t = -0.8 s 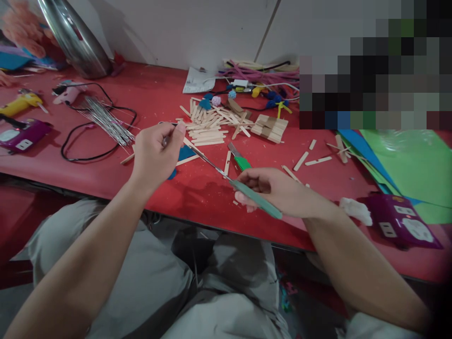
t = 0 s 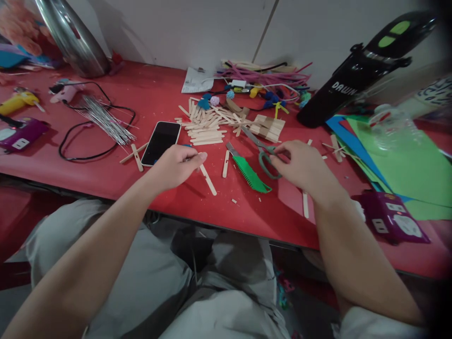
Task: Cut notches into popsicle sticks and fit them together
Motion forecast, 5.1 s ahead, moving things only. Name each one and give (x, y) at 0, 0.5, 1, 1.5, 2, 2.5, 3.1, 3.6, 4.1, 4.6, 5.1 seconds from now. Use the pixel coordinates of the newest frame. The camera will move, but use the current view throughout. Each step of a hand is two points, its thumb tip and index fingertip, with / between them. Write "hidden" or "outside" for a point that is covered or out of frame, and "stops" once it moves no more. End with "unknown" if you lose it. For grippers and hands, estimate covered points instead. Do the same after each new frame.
green utility knife: (249, 171) (247, 160) (240, 172) (238, 173) (232, 178) (229, 178) (232, 175) (229, 181) stops
notched popsicle stick: (207, 177) (208, 179) (202, 167) stops
left hand: (207, 156)/(191, 172) (205, 160)/(190, 170) (193, 151)/(184, 165) (193, 150)/(183, 165) (193, 149)/(181, 163) (192, 149)/(182, 164) (196, 150)/(181, 167) stops
right hand: (270, 157)/(273, 155) (248, 167)/(242, 161) (239, 173)/(231, 171) (239, 175)/(228, 171) (235, 183)/(220, 169) (236, 185)/(221, 169) (237, 178)/(223, 167) (235, 187)/(217, 170) (236, 189)/(218, 170) (238, 184)/(222, 166) (235, 185)/(218, 168)

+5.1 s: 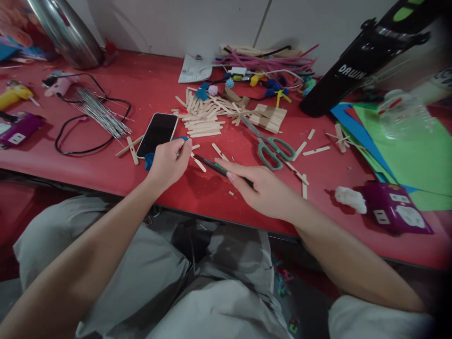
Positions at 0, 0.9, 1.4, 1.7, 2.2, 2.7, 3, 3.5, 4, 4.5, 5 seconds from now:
green utility knife: (225, 172) (225, 170) (223, 170) (221, 174) (219, 173) (218, 172) (222, 171) (254, 148) (268, 182) (264, 175) (259, 178)
notched popsicle stick: (197, 161) (197, 161) (196, 161) (196, 162) (196, 161) (196, 161) (196, 160) (204, 167) (216, 173) (214, 174) (215, 177)
left hand: (191, 142)/(176, 158) (191, 142)/(179, 159) (190, 142)/(178, 159) (189, 141)/(177, 158) (189, 141)/(177, 158) (189, 141)/(177, 159) (189, 141)/(178, 159) (196, 147)/(182, 165) (207, 157)/(188, 171) (205, 157)/(190, 170) (209, 163)/(196, 160)
right hand: (231, 177)/(214, 160) (229, 175)/(213, 162) (228, 175)/(212, 159) (229, 180)/(210, 161) (227, 182)/(209, 162) (228, 182)/(211, 161) (227, 177)/(212, 160) (260, 156)/(252, 138) (232, 177)/(224, 172) (226, 169)/(220, 170) (224, 171)/(218, 174)

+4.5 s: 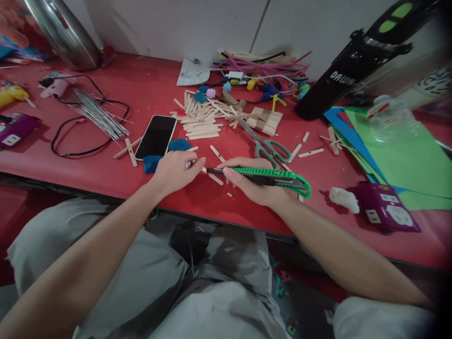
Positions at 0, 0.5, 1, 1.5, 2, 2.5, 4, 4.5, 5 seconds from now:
green utility knife: (261, 177) (257, 180) (255, 182) (255, 183) (260, 184) (256, 185) (257, 181) (255, 177) (255, 185)
left hand: (203, 159)/(189, 172) (207, 165)/(194, 162) stops
right hand: (225, 171)/(219, 172) (223, 173)/(217, 176) (220, 175)/(214, 180) (221, 176)/(217, 184) (227, 174)/(219, 174) (224, 176)/(217, 178) (223, 173)/(216, 174) (218, 173)/(216, 184) (221, 178)/(216, 184)

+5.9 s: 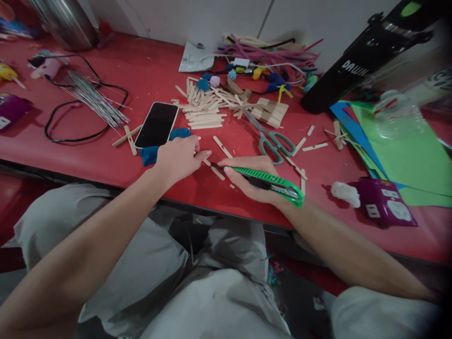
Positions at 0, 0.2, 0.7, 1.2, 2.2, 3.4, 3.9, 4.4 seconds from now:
green utility knife: (260, 180) (263, 170) (276, 158) (280, 161) (295, 141) (265, 165) (261, 172) (261, 178)
notched popsicle stick: (214, 169) (215, 168) (217, 156) (218, 151) (216, 145) (210, 159) (208, 163) (208, 164)
left hand: (207, 153)/(195, 154) (207, 153)/(197, 153) (207, 143)/(194, 157) (204, 142)/(194, 159) (202, 140)/(200, 157) (200, 160)/(192, 173) (199, 163)/(190, 171) (201, 165)/(190, 174)
right hand: (227, 170)/(218, 170) (229, 163)/(222, 162) (238, 155)/(231, 149) (248, 150)/(236, 146) (254, 130)/(248, 139) (228, 154)/(224, 157) (226, 158)/(220, 164) (228, 162)/(221, 167)

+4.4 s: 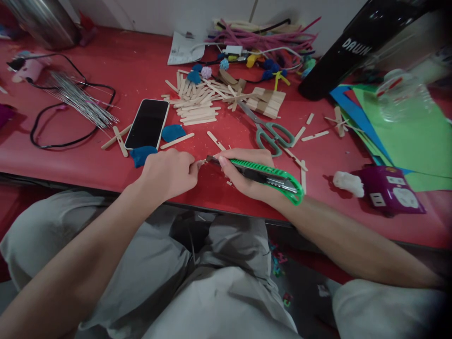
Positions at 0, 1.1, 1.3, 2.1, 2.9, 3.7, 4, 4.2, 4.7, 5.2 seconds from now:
green-handled scissors: (263, 125) (263, 125) (263, 125) (263, 125) (263, 125) (268, 119) (260, 122) (248, 133) (242, 137) (236, 138)
green utility knife: (257, 174) (261, 163) (261, 165) (274, 154) (247, 160) stops
notched popsicle stick: (203, 162) (202, 171) (201, 171) (202, 168) (204, 168) (189, 121) (189, 107) (186, 104) (192, 102) (211, 113)
left hand: (195, 164)/(185, 173) (204, 187)/(204, 155) (203, 187)/(204, 156) (203, 187)/(203, 155) (194, 172)/(182, 166) (185, 135)/(177, 148) (181, 126)/(180, 139) (178, 122)/(178, 137) (183, 123)/(183, 139) (196, 134)/(187, 152)
right hand: (222, 159)/(216, 164) (219, 164)/(211, 164) (220, 166)/(210, 167) (232, 154)/(226, 158) (254, 133)/(240, 130) (272, 139)/(274, 128) (249, 144)/(258, 134) (239, 146)/(248, 138) (230, 157)/(252, 144) (221, 168)/(241, 153)

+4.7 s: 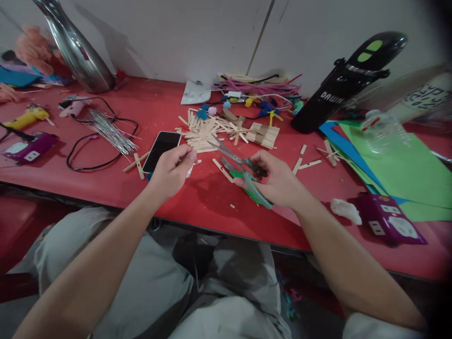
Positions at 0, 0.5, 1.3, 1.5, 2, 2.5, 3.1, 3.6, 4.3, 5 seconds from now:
green-handled scissors: (244, 170) (238, 173) (241, 177) (240, 177) (239, 177) (240, 178) (238, 178) (236, 177) (238, 178) (238, 174)
notched popsicle stick: (204, 139) (219, 149) (220, 150) (221, 151) (220, 150) (210, 141) (202, 140) (200, 140) (205, 138) (206, 127)
left hand: (196, 155)/(195, 167) (207, 164)/(198, 178) (206, 168)/(197, 182) (207, 169)/(200, 182) (205, 166)/(201, 181) (197, 161)/(195, 174) (189, 156)/(188, 170) (188, 156)/(186, 171) (191, 157)/(188, 172) (254, 227)/(239, 193)
right hand: (234, 183)/(253, 172) (227, 192)/(244, 179) (228, 195)/(245, 185) (229, 194)/(245, 185) (227, 199)/(243, 184) (228, 194)/(243, 185) (230, 193)/(245, 186) (230, 194)/(244, 186) (234, 188)/(245, 187) (227, 191)/(245, 191)

